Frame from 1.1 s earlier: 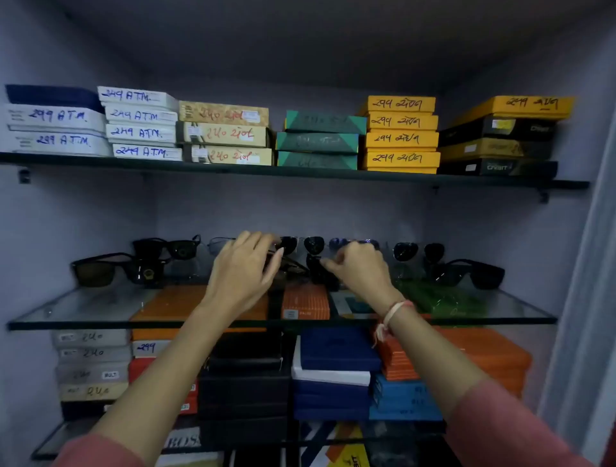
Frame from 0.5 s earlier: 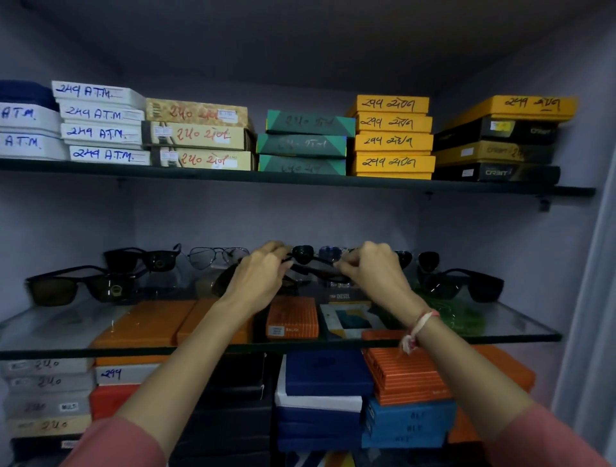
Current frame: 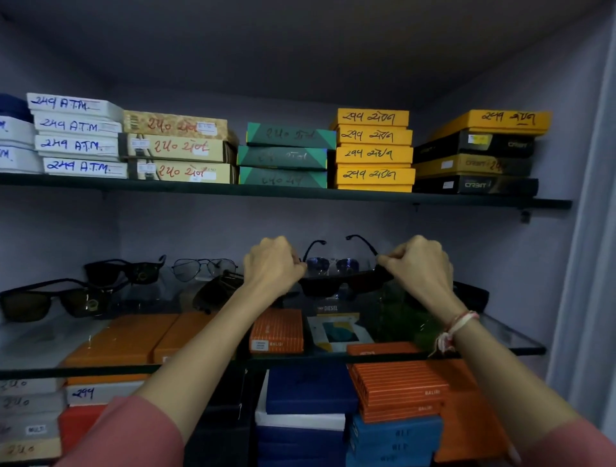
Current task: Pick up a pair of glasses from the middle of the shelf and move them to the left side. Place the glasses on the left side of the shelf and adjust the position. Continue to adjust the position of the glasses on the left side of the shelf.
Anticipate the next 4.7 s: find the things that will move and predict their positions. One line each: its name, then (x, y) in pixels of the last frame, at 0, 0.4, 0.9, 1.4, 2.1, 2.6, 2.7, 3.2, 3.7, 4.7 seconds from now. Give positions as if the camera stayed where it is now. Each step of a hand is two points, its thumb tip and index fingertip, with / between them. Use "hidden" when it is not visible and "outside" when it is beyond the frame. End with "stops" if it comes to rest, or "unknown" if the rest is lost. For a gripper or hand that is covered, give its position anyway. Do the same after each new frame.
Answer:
black sunglasses: (344, 283) (364, 298) stops
dark brown-tinted sunglasses: (228, 288) (228, 288) (228, 288) (229, 283) (225, 278) (250, 301) (246, 300) (266, 289) (268, 296) (268, 296)
dark green-tinted sunglasses: (211, 297) (211, 297) (211, 297) (211, 297) hidden hidden hidden hidden hidden (204, 280)
left hand: (304, 260)/(293, 262) (320, 277)/(315, 286) (306, 269)/(288, 283) (216, 280)/(198, 284) (223, 267)/(216, 267) (237, 294)/(234, 296) (236, 295)/(234, 298) (245, 270)/(232, 277) (246, 272)/(225, 287) (170, 282)/(171, 270)
right hand: (378, 255)/(385, 265) (396, 276)/(410, 277) (364, 266)/(380, 260) (266, 290)/(275, 278) (252, 256)/(258, 255) (268, 280)/(280, 285) (269, 278)/(283, 285) (300, 268)/(316, 271) (306, 271)/(318, 267) (213, 274)/(223, 271)

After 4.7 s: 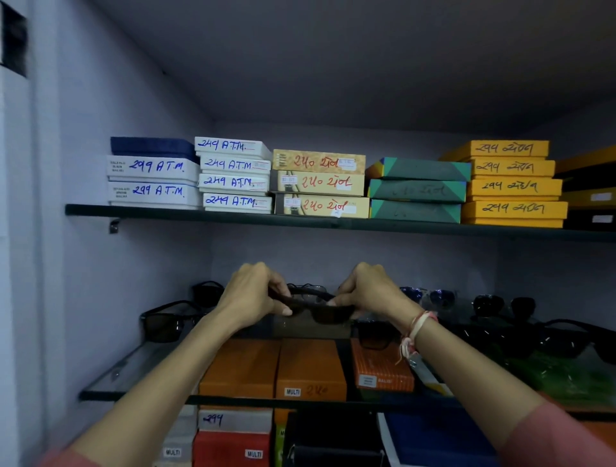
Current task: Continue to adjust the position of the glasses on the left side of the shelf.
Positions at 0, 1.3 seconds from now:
dark green-tinted sunglasses: (312, 308) (295, 329)
left hand: (292, 311)/(291, 298) (261, 306)/(250, 307)

